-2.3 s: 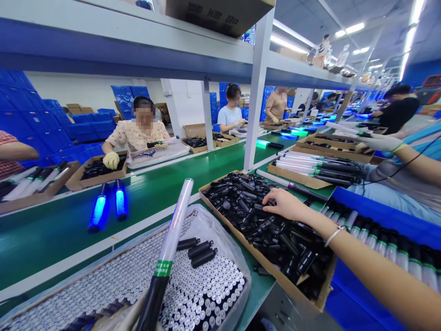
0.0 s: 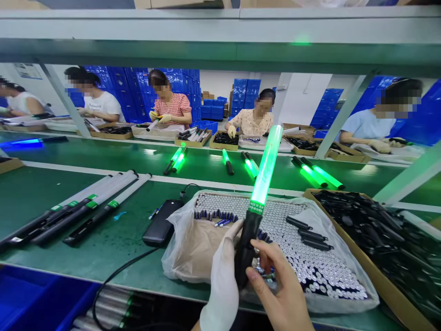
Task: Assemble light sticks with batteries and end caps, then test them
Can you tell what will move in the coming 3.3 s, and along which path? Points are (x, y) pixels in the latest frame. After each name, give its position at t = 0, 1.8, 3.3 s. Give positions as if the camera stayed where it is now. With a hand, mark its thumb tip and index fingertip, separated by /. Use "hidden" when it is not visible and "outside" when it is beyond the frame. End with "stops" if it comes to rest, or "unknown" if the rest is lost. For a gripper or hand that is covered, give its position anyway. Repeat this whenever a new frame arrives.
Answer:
light stick with black handle: (256, 207) (255, 169) (247, 192)
left hand: (228, 239)/(237, 222) (243, 196)/(246, 177) (240, 214)/(243, 229)

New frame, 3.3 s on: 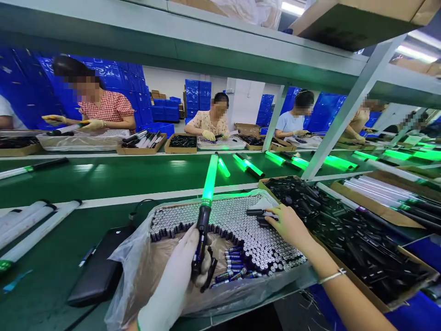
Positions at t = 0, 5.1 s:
light stick with black handle: (4, 266) (80, 248)
left hand: (201, 230)/(207, 243) (57, 297)/(59, 269)
right hand: (268, 215)/(266, 211) (190, 244)/(185, 247)

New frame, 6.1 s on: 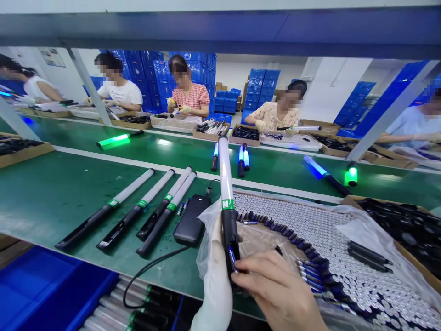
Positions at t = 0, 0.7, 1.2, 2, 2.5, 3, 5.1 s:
light stick with black handle: (227, 204) (234, 207) (233, 203) (242, 205) (243, 204) (244, 207) hidden
left hand: (217, 238)/(217, 215) (233, 242)/(225, 215) (228, 243)/(225, 221) (246, 238)/(232, 215) (245, 239)/(233, 214) (248, 238)/(233, 218) unknown
right hand: (247, 277)/(234, 280) (252, 226)/(242, 223) (236, 248)/(234, 240) (300, 264)/(284, 255) (298, 250)/(285, 247) (297, 258)/(292, 258) (311, 271)/(295, 254)

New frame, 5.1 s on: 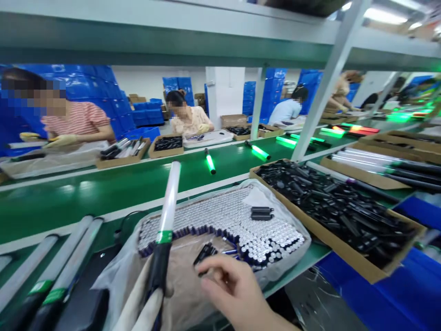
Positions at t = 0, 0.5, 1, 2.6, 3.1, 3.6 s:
light stick with black handle: hidden hidden (227, 203) (202, 216) (198, 223) (204, 219)
black plastic battery cover: (260, 211) (260, 211) (260, 211) (261, 213) (227, 218) (226, 215)
right hand: (201, 288)/(191, 276) (310, 180)/(304, 176) (307, 171)/(302, 167) (269, 212)/(266, 211) (236, 214)/(232, 213) (264, 223)/(267, 219)

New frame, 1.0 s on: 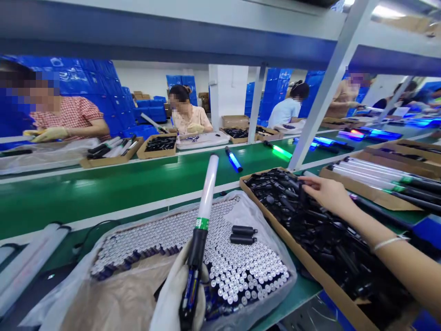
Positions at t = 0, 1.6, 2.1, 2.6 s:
light stick with black handle: (202, 223) (161, 246) (151, 258) (164, 249)
black plastic battery cover: (243, 230) (242, 236) (192, 249) (189, 247)
left hand: (184, 269)/(182, 256) (140, 302)/(156, 284) (116, 323)/(152, 291) (131, 310)/(159, 269)
right hand: (301, 187)/(296, 181) (251, 235)/(249, 234) (203, 245)/(201, 242) (240, 254)/(247, 246)

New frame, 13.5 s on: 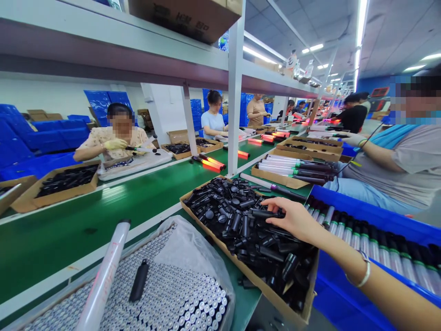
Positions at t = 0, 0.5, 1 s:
black plastic battery cover: (265, 213) (217, 288) (142, 309)
right hand: (268, 218)/(261, 206) (221, 297)/(212, 277) outside/(172, 326)

